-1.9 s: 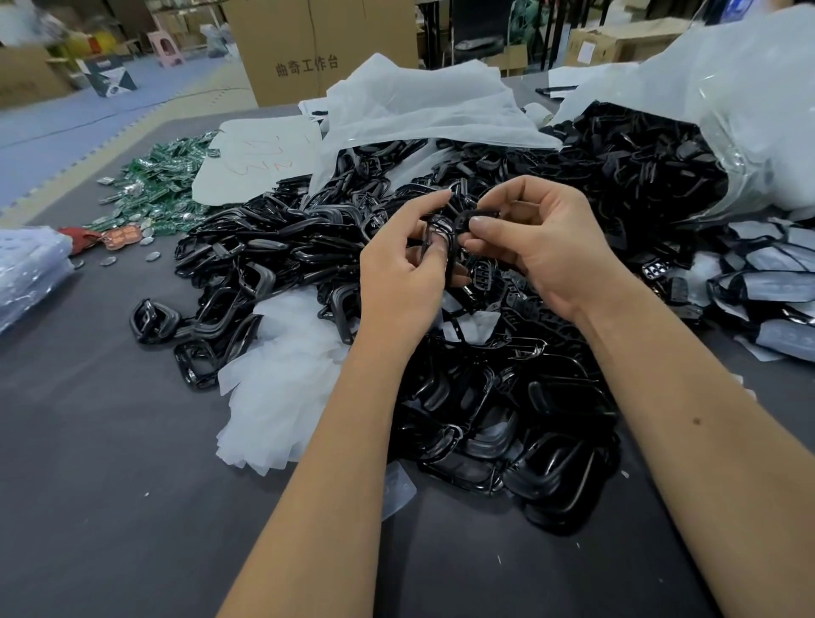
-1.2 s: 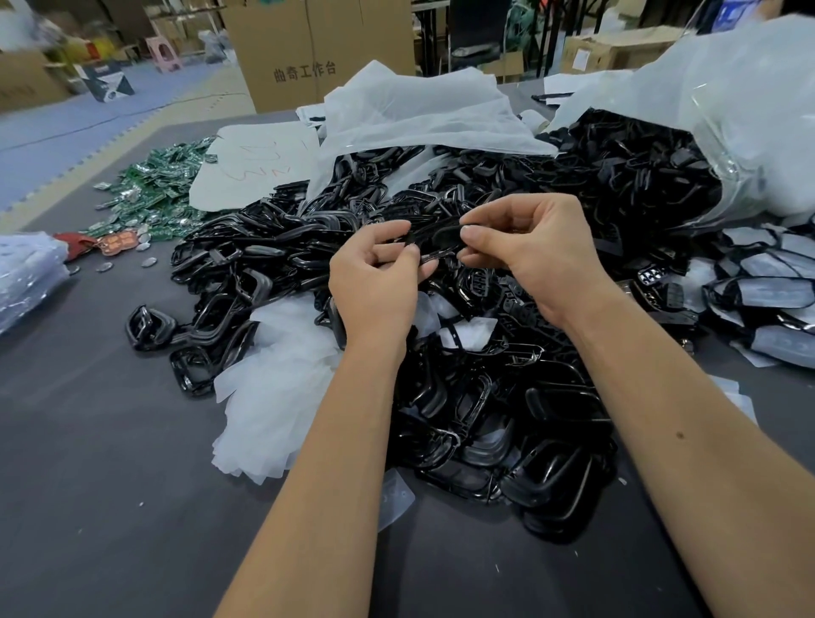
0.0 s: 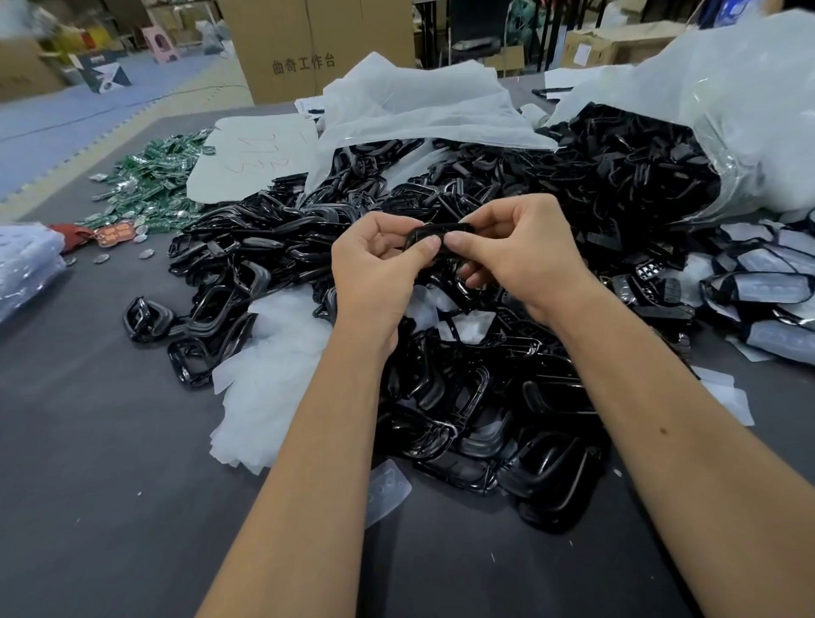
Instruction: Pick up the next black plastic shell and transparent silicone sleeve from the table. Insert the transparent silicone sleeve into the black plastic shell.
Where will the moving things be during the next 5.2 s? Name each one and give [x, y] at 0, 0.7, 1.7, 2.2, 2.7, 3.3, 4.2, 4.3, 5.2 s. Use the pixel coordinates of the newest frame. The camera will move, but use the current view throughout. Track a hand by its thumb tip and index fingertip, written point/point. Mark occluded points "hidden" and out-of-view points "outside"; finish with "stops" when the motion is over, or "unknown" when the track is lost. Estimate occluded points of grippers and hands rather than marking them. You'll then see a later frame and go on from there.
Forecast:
black plastic shell: [439, 237] [392, 226] [428, 235] [444, 227] [445, 232] stops
left hand: [433, 249]/[422, 235] [384, 237]/[385, 213] [450, 233]/[434, 216] [420, 252]/[448, 217] [427, 247]/[449, 214] [433, 238]/[443, 215] [434, 244]/[439, 223] stops
right hand: [446, 242]/[458, 241] [447, 234]/[465, 242] [448, 234]/[458, 237] [454, 225]/[469, 233] [459, 220]/[472, 230] [457, 220]/[472, 229] [463, 219]/[472, 229] [463, 217]/[472, 229] [447, 232]/[450, 229]

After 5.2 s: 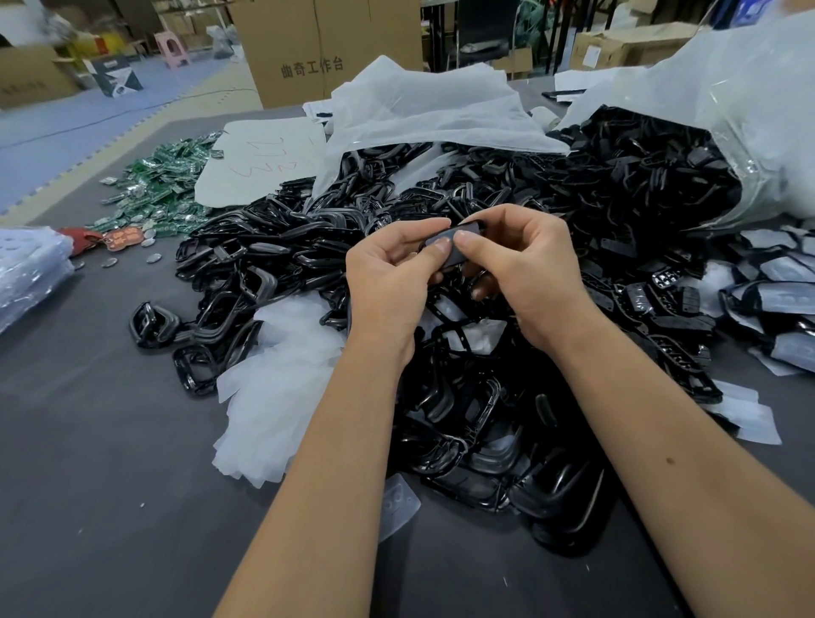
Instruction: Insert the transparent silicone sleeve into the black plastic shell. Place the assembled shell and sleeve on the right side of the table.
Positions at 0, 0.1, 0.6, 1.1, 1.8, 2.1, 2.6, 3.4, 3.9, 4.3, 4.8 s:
black plastic shell: [452, 242] [452, 242] [459, 241] [454, 247] [452, 250] [453, 249] [456, 246] [449, 230] [455, 241] [514, 251] outside
left hand: [446, 249]/[449, 229] [444, 247]/[447, 227] [447, 240]/[450, 229] [451, 253]/[449, 234] [447, 252]/[448, 237] [443, 252]/[446, 236] [407, 219]/[434, 238] [432, 223]/[440, 227] [441, 236]/[441, 222] [498, 243]/[504, 227] [748, 248]/[769, 252]
right hand: [457, 238]/[460, 235] [460, 237]/[461, 235] [465, 236]/[469, 238] [469, 233]/[467, 241] [467, 236]/[467, 246] [473, 227]/[471, 233] [454, 249]/[452, 239] [480, 242]/[471, 218] [470, 247]/[460, 228] [533, 270]/[524, 239] outside

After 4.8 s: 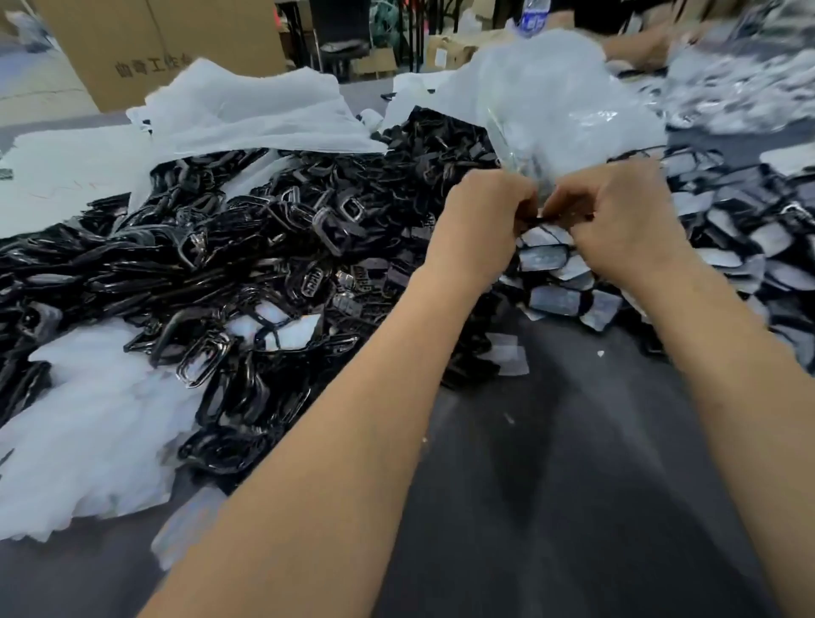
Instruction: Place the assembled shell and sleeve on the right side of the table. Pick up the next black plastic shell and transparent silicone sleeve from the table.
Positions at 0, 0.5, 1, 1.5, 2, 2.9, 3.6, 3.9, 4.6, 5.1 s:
black plastic shell: hidden hidden hidden [295, 274] [261, 255] [241, 254] [250, 250] [246, 247] [256, 254] [264, 250]
small black button insert: hidden hidden hidden hidden [325, 227] [292, 226] [269, 223] [276, 236] hidden hidden
left hand: [499, 225]/[513, 226] [440, 245]/[459, 238] [259, 291]/[271, 270] [298, 290]/[289, 278] [231, 259]/[235, 248] [246, 265]/[249, 247] [220, 263]/[220, 249] [221, 268]/[226, 243] [238, 267]/[246, 245] [243, 260]/[247, 244]
right hand: [578, 223]/[542, 213] [502, 214]/[464, 217] [314, 279]/[290, 276] [316, 263]/[317, 255] [320, 237]/[328, 230] [296, 234]/[295, 223] [289, 222]/[281, 224] [290, 226]/[273, 219] [260, 249]/[282, 243] [264, 259]/[285, 247]

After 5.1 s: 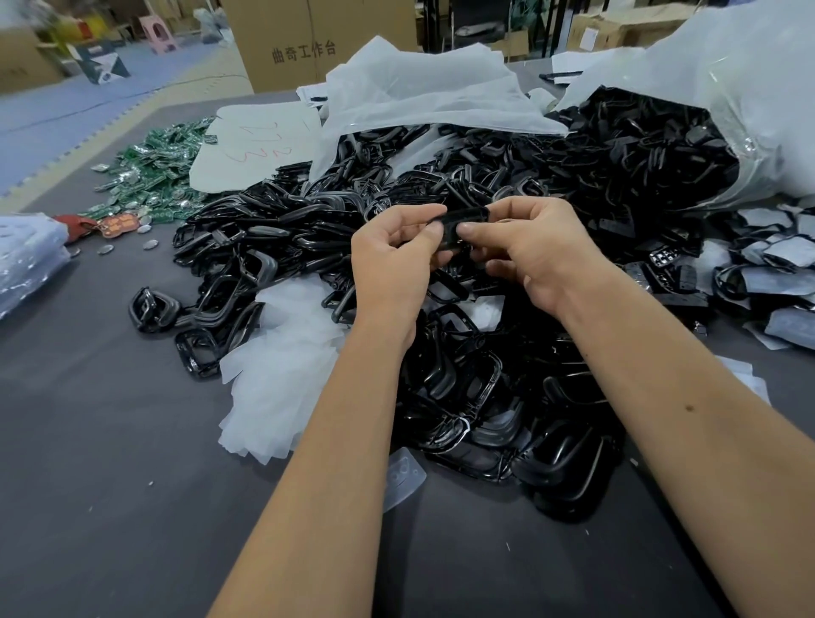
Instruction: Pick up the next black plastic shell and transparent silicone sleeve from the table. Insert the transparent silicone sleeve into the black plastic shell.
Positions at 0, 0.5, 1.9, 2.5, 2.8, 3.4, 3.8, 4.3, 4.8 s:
black plastic shell: [457, 226] [388, 206] [414, 210] [394, 211] [395, 210] [413, 215] stops
transparent silicone sleeve: hidden [443, 295] [446, 225] [464, 247] [471, 256] [471, 196] [479, 196] [452, 212] [448, 214]
left hand: [433, 233]/[443, 217] [376, 216]/[371, 203] [401, 218]/[396, 206] [382, 219]/[376, 206] [382, 217]/[378, 206] [399, 221]/[395, 207] stops
right hand: [455, 234]/[482, 224] [428, 278]/[454, 281] [455, 231]/[460, 209] [447, 302]/[446, 285] [464, 249]/[468, 254] [479, 181]/[501, 200] [481, 181]/[515, 197] [446, 228]/[449, 199] [440, 221]/[457, 214]

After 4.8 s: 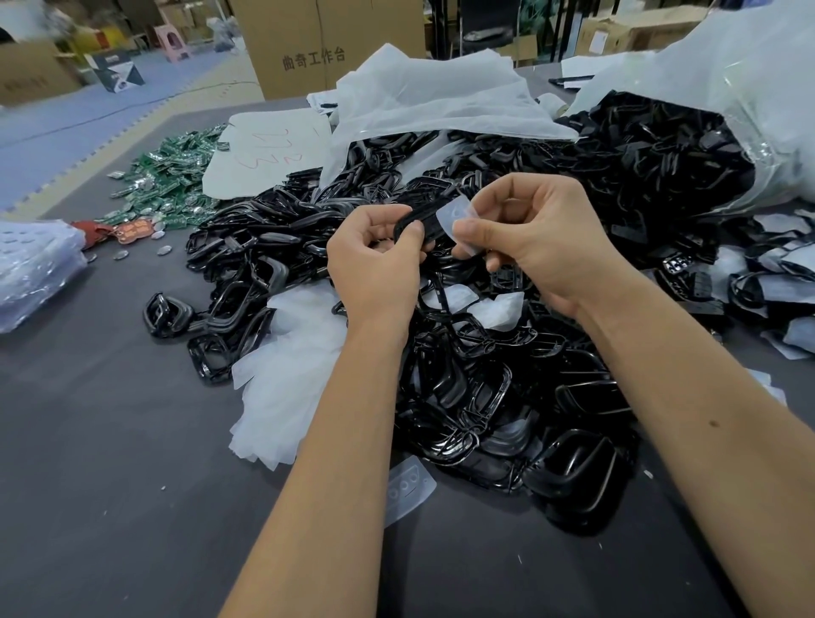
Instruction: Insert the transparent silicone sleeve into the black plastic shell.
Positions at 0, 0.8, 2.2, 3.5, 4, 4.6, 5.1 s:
black plastic shell: [425, 220] [431, 225] [451, 231] [453, 231] [454, 227] [462, 209] [458, 204]
transparent silicone sleeve: [458, 222] [464, 213] [453, 235] [453, 234] [454, 230] [462, 209] [453, 205]
left hand: [413, 229]/[408, 217] [422, 233]/[422, 214] [443, 239]/[445, 218] [444, 236]/[442, 222] [439, 232]/[443, 215] [413, 220]/[422, 221] [434, 218]/[435, 220]
right hand: [450, 229]/[467, 221] [466, 224]/[476, 208] [456, 224]/[482, 225] [466, 227]/[469, 224] [464, 223]/[460, 228] [480, 200]/[479, 208] [473, 198]/[467, 205]

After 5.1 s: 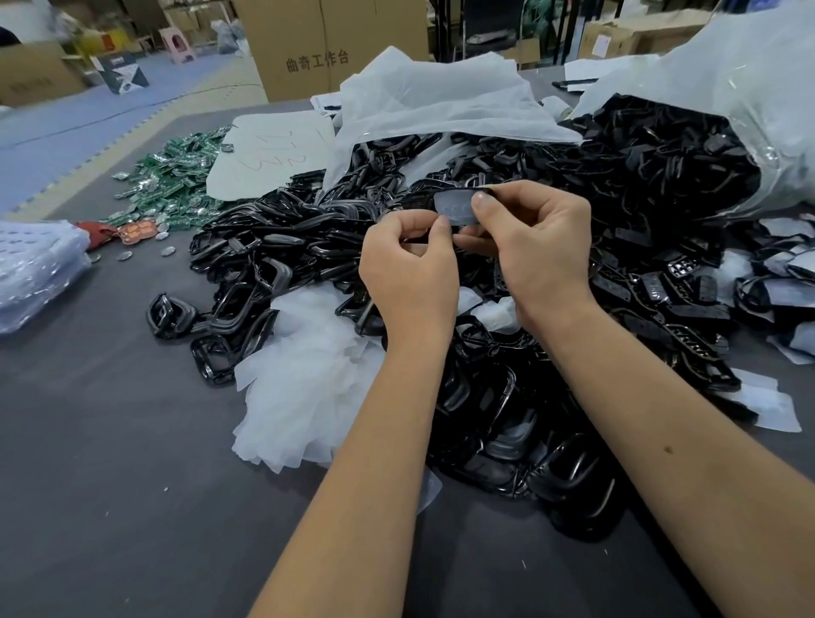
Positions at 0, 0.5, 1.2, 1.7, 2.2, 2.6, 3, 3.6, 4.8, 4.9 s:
left hand: [439, 221]/[439, 222] [451, 219]/[443, 229] [459, 228]/[461, 238] [440, 215]/[459, 238] [465, 226]/[464, 234] [469, 226]/[455, 234] [465, 220]/[454, 235] [455, 225]/[466, 228] [469, 220]/[473, 236] [466, 221]/[471, 238]

